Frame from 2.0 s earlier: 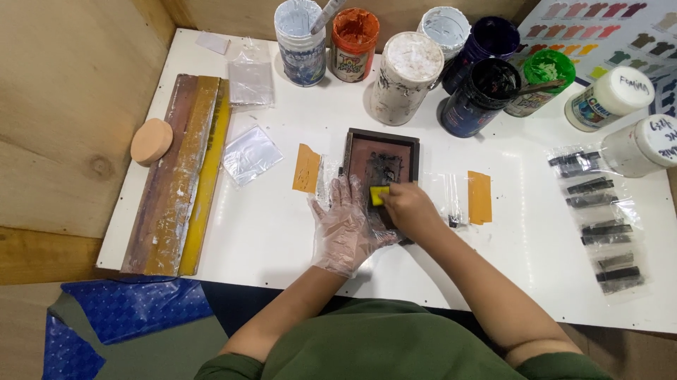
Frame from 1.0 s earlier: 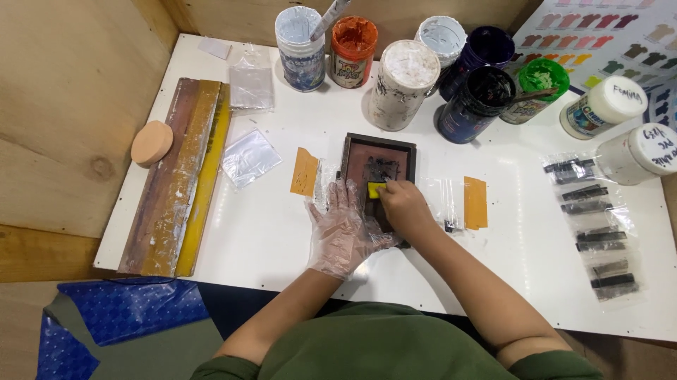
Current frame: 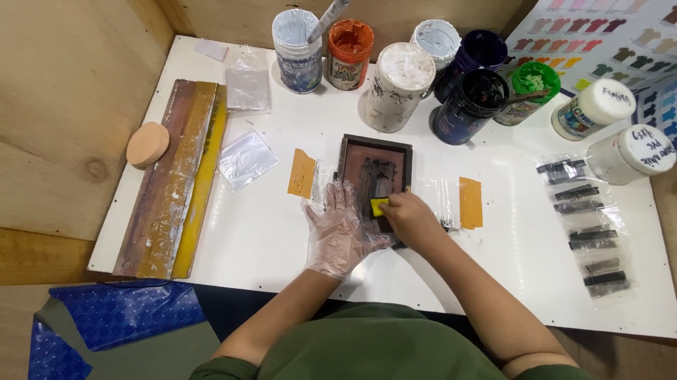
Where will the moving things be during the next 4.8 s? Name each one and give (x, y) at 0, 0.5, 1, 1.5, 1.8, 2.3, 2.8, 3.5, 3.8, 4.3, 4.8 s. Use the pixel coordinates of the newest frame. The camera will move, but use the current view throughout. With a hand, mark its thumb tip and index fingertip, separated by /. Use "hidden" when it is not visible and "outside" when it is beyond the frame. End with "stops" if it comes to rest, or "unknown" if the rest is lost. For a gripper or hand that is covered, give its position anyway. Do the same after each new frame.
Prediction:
small yellow squeegee: (379, 207) (399, 168) (399, 169) (394, 172) (395, 180) (396, 190) (389, 209) (378, 198) (372, 193) (370, 200) (372, 188)
left hand: (392, 244)/(351, 184) (392, 243)/(350, 185) (392, 232)/(344, 180) (390, 246)/(350, 184) (374, 227)/(353, 178) (391, 244)/(350, 182) (393, 243)/(352, 182) (392, 240)/(349, 184) (389, 241)/(349, 185) (391, 240)/(349, 185) (390, 231)/(348, 184)
right hand: (384, 211)/(382, 211) (400, 176)/(404, 172) (404, 169)/(407, 164) (400, 174)/(404, 168) (399, 182)/(403, 178) (404, 191)/(407, 188) (394, 212)/(397, 208) (386, 201)/(385, 194) (379, 199)/(376, 192) (379, 206)/(377, 203) (378, 196)/(376, 192)

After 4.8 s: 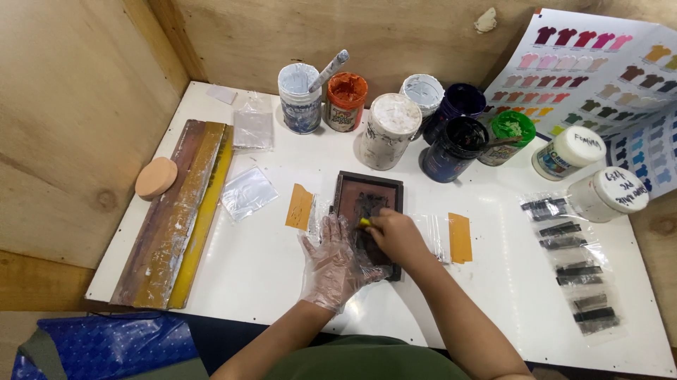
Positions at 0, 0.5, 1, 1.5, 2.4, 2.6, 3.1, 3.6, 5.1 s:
small yellow squeegee: (366, 223) (371, 221) (369, 240) (376, 234) (374, 220) (371, 221) (374, 212) (369, 242) (460, 218)
left hand: (383, 265)/(343, 218) (381, 270)/(345, 218) (374, 257)/(345, 208) (386, 274)/(346, 221) (386, 276)/(347, 220) (386, 277)/(344, 222) (381, 264)/(346, 218) (381, 250)/(343, 212) (360, 243)/(327, 212)
right hand: (372, 230)/(370, 226) (376, 223)/(375, 218) (379, 243)/(373, 236) (384, 239)/(382, 236) (382, 225)/(380, 220) (376, 229)/(376, 226) (382, 215)/(381, 209) (376, 248)/(372, 246) (466, 222)/(464, 217)

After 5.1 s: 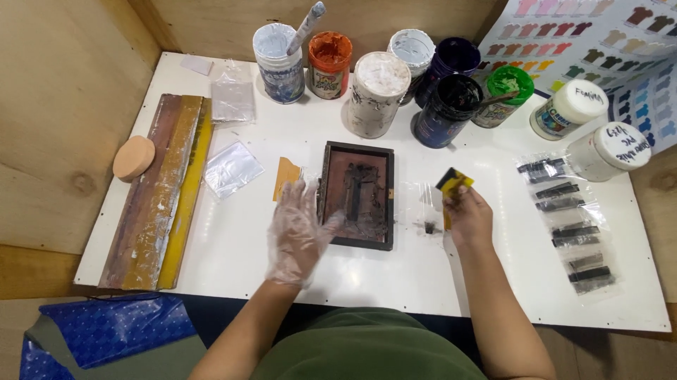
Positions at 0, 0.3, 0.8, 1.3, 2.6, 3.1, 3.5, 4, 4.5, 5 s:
small yellow squeegee: (454, 184) (473, 180) (444, 187) (443, 186) (431, 184) (431, 185) (436, 185) (460, 210) (439, 250) (437, 256)
small dark screen printing frame: (357, 195) (357, 195) (355, 194) (355, 194) (355, 190) (337, 178) (303, 152) (368, 187) (398, 194) (404, 197)
left hand: (348, 214)/(314, 184) (325, 216)/(308, 233) (322, 230)/(310, 226) (327, 230)/(312, 228) (325, 229)/(310, 226) (304, 219)/(300, 226) (282, 213)/(273, 221) (339, 223)/(329, 230) (370, 227)/(358, 237) (378, 228)/(360, 240)
right hand: (460, 188)/(458, 183) (480, 186)/(473, 182) (452, 188)/(449, 184) (450, 188)/(449, 180) (437, 186)/(438, 179) (435, 188)/(434, 181) (442, 186)/(442, 178) (467, 212)/(464, 202) (447, 252)/(443, 238) (443, 258)/(440, 247)

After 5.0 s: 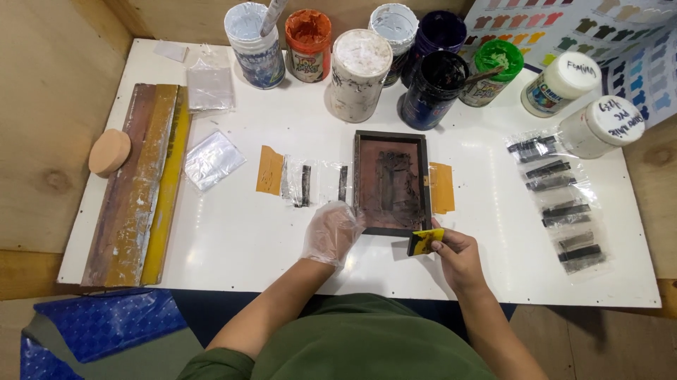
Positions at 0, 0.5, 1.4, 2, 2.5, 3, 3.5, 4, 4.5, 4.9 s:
small yellow squeegee: (425, 242) (430, 247) (422, 250) (418, 250) (418, 252) (419, 251) (417, 251) (438, 241) (439, 213) (402, 190)
left hand: (366, 216)/(349, 228) (357, 238)/(341, 244) (361, 235)/(363, 222) (363, 236)/(365, 223) (362, 236)/(366, 224) (362, 235)/(367, 223) (364, 234)/(368, 224) (348, 252)/(346, 254) (376, 252)/(375, 238) (380, 233)/(378, 231)
right hand: (431, 244)/(429, 233) (434, 249)/(433, 239) (426, 252)/(425, 241) (421, 252)/(422, 246) (421, 254)/(422, 245) (422, 252)/(422, 245) (422, 254)/(422, 248) (439, 246)/(443, 237) (441, 221)/(447, 210) (408, 196)/(408, 190)

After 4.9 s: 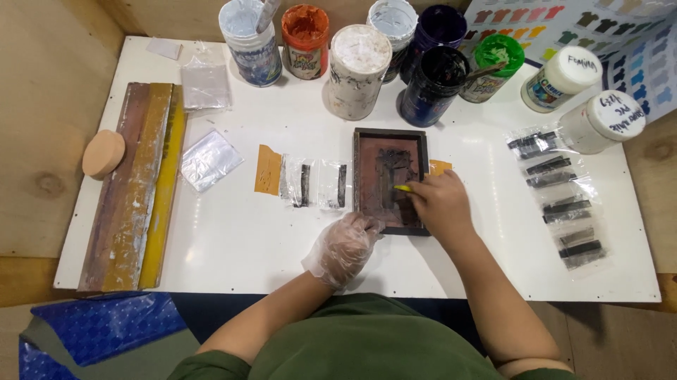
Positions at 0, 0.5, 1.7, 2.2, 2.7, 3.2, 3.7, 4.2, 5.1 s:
small yellow squeegee: (403, 189) (392, 183) (396, 167) (396, 206) (398, 197) (393, 170) (395, 207) (395, 178) (419, 200)
right hand: (409, 194)/(409, 188) (401, 184)/(401, 183) (405, 171)/(402, 169) (400, 210)/(396, 211) (406, 194)/(404, 186) (401, 172)/(401, 163) (401, 209)/(398, 210) (400, 179)/(402, 172) (423, 201)/(430, 196)

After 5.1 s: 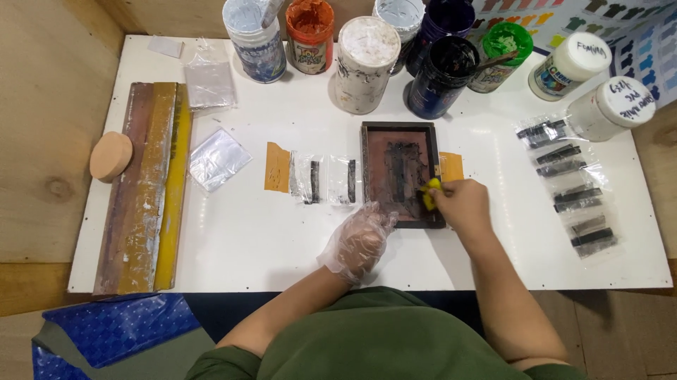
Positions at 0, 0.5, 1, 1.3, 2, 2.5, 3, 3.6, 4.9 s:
small yellow squeegee: (429, 193) (409, 200) (431, 183) (416, 180) (430, 168) (429, 168) (413, 172) (430, 149) (436, 188)
left hand: (386, 224)/(384, 225) (385, 222)/(384, 223) (383, 221)/(383, 223) (382, 220)/(383, 223) (382, 219)/(384, 221) (382, 218)/(385, 221) (378, 218)/(382, 221) stops
right hand: (434, 193)/(440, 188) (414, 199)/(419, 195) (438, 185)/(443, 179) (424, 179)/(427, 177) (433, 168)/(438, 161) (432, 166)/(437, 160) (423, 170)/(426, 166) (432, 157)/(436, 155) (438, 191)/(444, 188)

